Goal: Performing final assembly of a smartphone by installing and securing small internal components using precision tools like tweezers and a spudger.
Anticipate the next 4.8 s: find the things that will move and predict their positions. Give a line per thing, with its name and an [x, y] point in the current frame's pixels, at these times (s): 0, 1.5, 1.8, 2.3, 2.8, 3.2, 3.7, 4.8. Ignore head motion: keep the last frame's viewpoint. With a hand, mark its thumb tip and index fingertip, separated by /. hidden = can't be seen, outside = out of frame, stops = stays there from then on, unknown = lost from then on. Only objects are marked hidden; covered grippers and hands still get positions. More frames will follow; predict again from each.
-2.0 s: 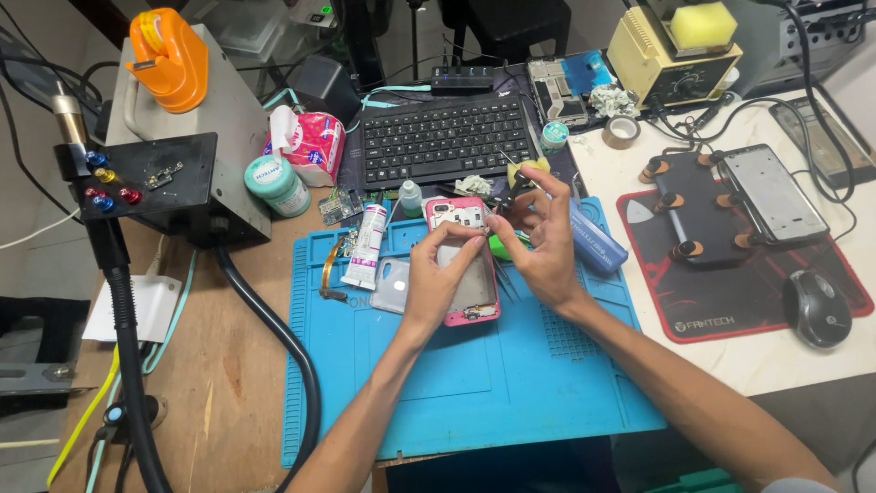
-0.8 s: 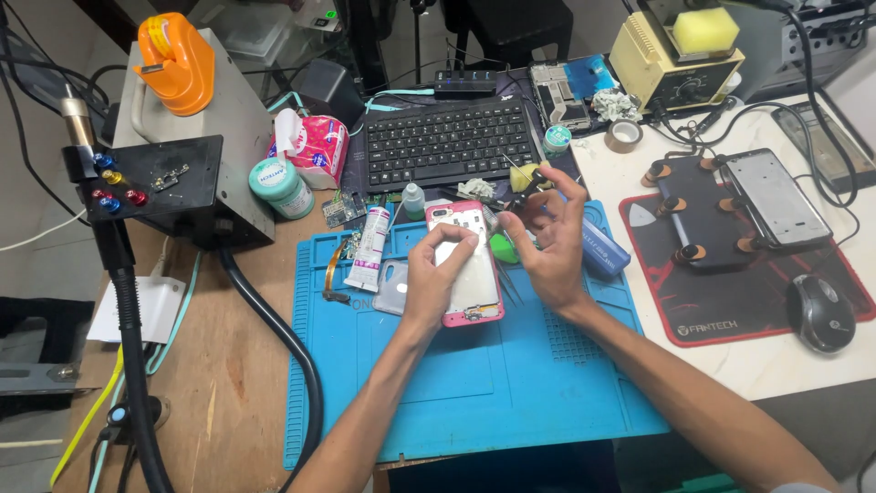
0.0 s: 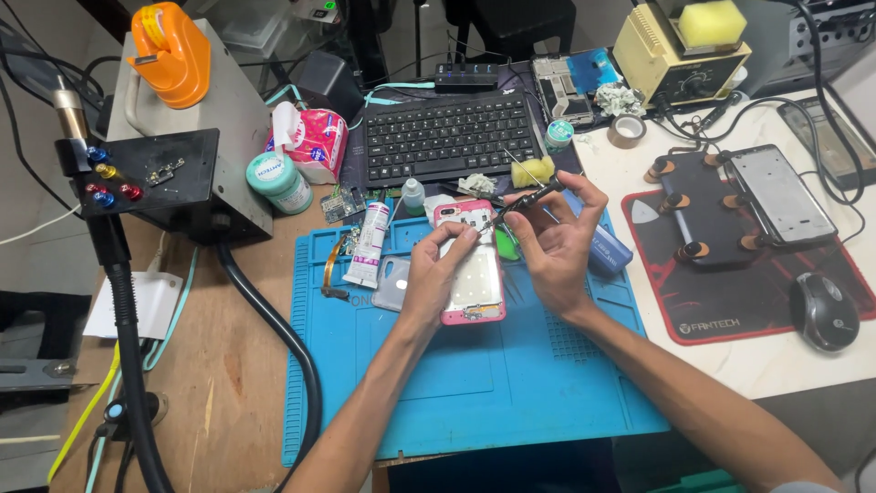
pink smartphone with open back: [469, 262] [434, 224] [434, 207] [450, 181] [441, 192] [436, 192] stops
black precision screwdriver: [527, 200] [544, 189] [547, 181] [578, 119] [536, 197] [521, 205] [518, 202] [526, 193]
left hand: [477, 234]/[482, 239] [426, 214]/[423, 186] [430, 200]/[431, 175] [464, 182]/[454, 152] [465, 198]/[453, 166] [468, 207]/[447, 164] [463, 205]/[443, 159] [468, 208]/[441, 161]
right hand: [512, 217]/[567, 173] [538, 190]/[585, 159] [542, 181]/[593, 149] [553, 131]/[618, 93] [515, 207]/[576, 184] [506, 217]/[558, 195] [505, 218]/[554, 196] [504, 209]/[558, 174]

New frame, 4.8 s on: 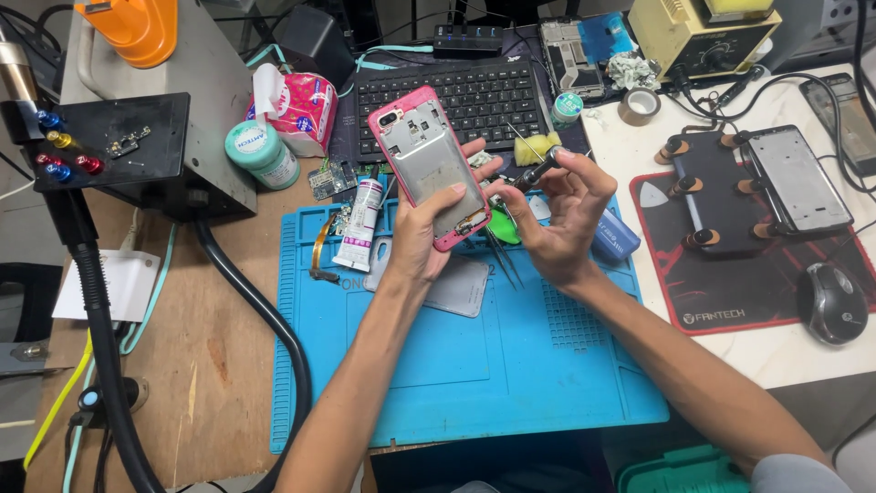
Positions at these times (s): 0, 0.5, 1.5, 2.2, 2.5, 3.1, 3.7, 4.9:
pink smartphone with open back: [430, 168] [434, 169] [426, 172] [427, 173] [428, 174] [427, 174] [428, 172] [503, 211]
black precision screwdriver: [532, 174] [529, 174] [510, 190] [517, 192] [507, 191] [505, 180] [495, 176] [556, 199]
left hand: [468, 188]/[439, 135] [473, 190]/[446, 137] [463, 186]/[436, 138] [464, 187]/[435, 139] [466, 187]/[434, 139] [465, 188]/[432, 139] [462, 188]/[426, 139] [528, 246]/[543, 187]
right hand: [507, 190]/[570, 154] [507, 189]/[569, 154] [516, 191]/[538, 184] [510, 191]/[536, 186] [514, 193]/[536, 187] [517, 186]/[534, 179] [489, 194]/[528, 156] [567, 165]/[574, 147]

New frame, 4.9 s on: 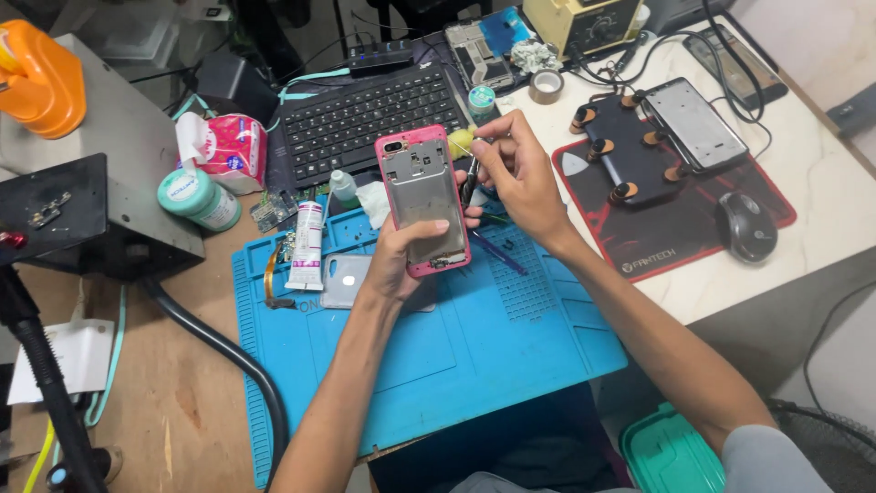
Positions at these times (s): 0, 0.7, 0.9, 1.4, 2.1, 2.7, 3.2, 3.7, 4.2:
pink smartphone with open back: [423, 201] [498, 242] [498, 244] [497, 243] [497, 242] [497, 242] [497, 240] [481, 232] [379, 192]
black precision screwdriver: [469, 181] [550, 210] [551, 211] [546, 209] [545, 209] [546, 209] [545, 208] [528, 194] [419, 152]
black computer mouse: [746, 226] [746, 226] [728, 205] [719, 206] [714, 208] [714, 207] stops
left hand: [451, 229]/[456, 172] [518, 269]/[531, 221] [519, 269]/[532, 219] [516, 270]/[532, 221] [516, 270]/[530, 220] [515, 271]/[530, 219] [514, 269]/[530, 217] [500, 261]/[517, 209] [410, 218]/[411, 156]
right hand: [472, 148]/[477, 131] [729, 220]/[736, 176] [709, 208]/[725, 173] [702, 211]/[718, 177] [701, 209]/[706, 185] [700, 209]/[704, 184] [699, 208]/[708, 179] [679, 186]/[696, 166] [431, 157]/[433, 129]

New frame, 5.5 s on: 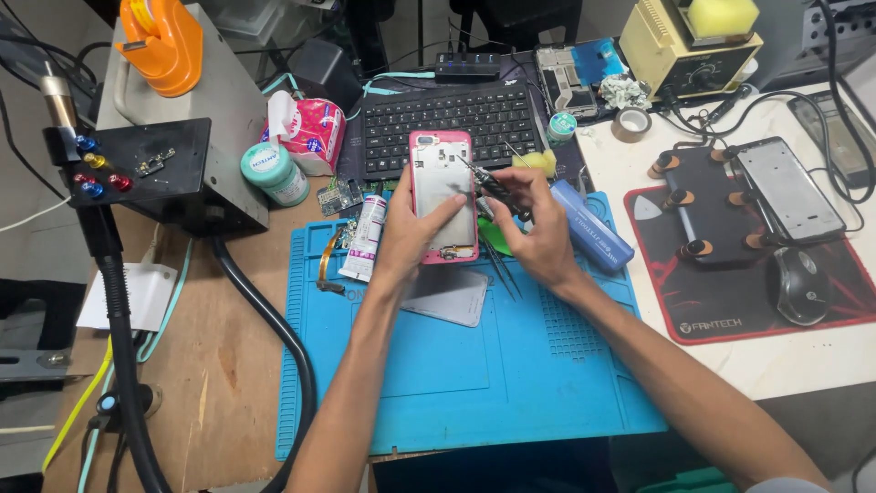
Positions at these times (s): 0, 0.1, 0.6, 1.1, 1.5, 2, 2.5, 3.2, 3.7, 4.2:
black precision screwdriver: [495, 188] [498, 190] [492, 194] [496, 192] [488, 190] [488, 194] [498, 189] [533, 166] [526, 173] [527, 173]
left hand: [472, 199]/[446, 162] [475, 198]/[427, 136] [470, 191]/[467, 185] [467, 186]/[461, 181] [463, 187]/[458, 189] [463, 192]/[457, 194] [467, 197]/[461, 199] stops
right hand: [493, 201]/[501, 177] [492, 200]/[497, 176] [489, 201]/[490, 183] [495, 199]/[495, 182] [496, 197]/[492, 186] [497, 197]/[491, 190] [498, 190]/[496, 178] [513, 174]/[516, 152] [507, 183]/[510, 160] [507, 183]/[511, 161]

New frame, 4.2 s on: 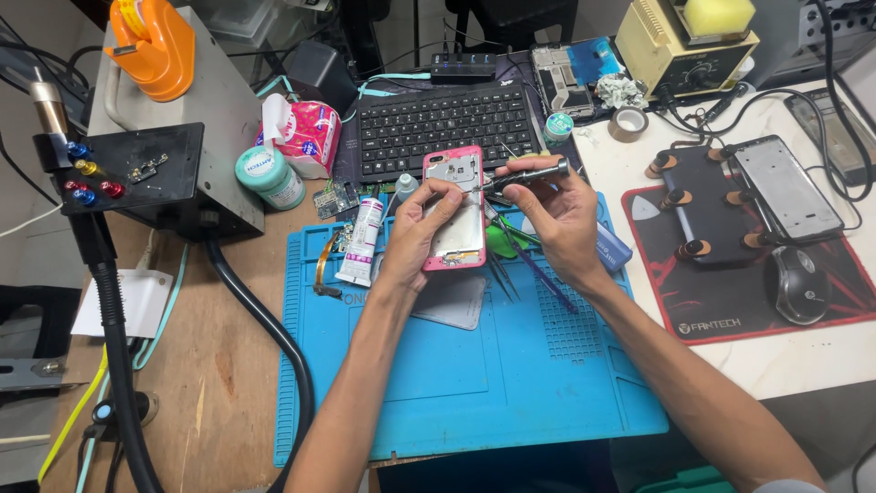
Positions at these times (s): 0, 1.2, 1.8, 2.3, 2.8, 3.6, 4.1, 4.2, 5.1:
pink smartphone with open back: [453, 208] [449, 200] [448, 188] [444, 182] [449, 186] [452, 189] [450, 188] [448, 187] [443, 185]
black precision screwdriver: [523, 175] [535, 174] [536, 189] [493, 216] [487, 227] [492, 225] [488, 228] [494, 223] [485, 226]
left hand: [459, 191]/[461, 196] [446, 199]/[395, 144] [450, 190]/[424, 154] [463, 201]/[417, 147] [466, 203]/[417, 151] [468, 205]/[417, 154] [466, 205]/[415, 153] [465, 205]/[414, 153] [461, 202]/[408, 152]
right hand: [503, 186]/[507, 163] [519, 183]/[528, 142] [515, 201]/[568, 147] [481, 231]/[524, 205] [485, 230]/[516, 215] [496, 222]/[514, 214] [499, 225]/[517, 219] [500, 224]/[516, 219] [494, 225]/[503, 220]

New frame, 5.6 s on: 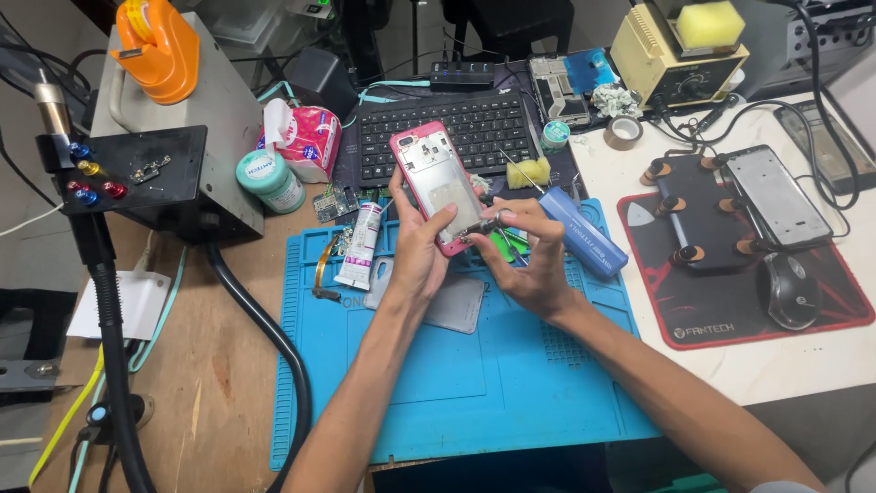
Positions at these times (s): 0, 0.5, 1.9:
pink smartphone with open back: [438, 189] [436, 188] [460, 200]
black precision screwdriver: [485, 226] [485, 220] [525, 174]
left hand: [460, 205]/[405, 157] [458, 204]/[403, 157] [464, 197]/[418, 141]
right hand: [475, 237]/[506, 213] [475, 234]/[506, 207] [527, 181]/[528, 160]

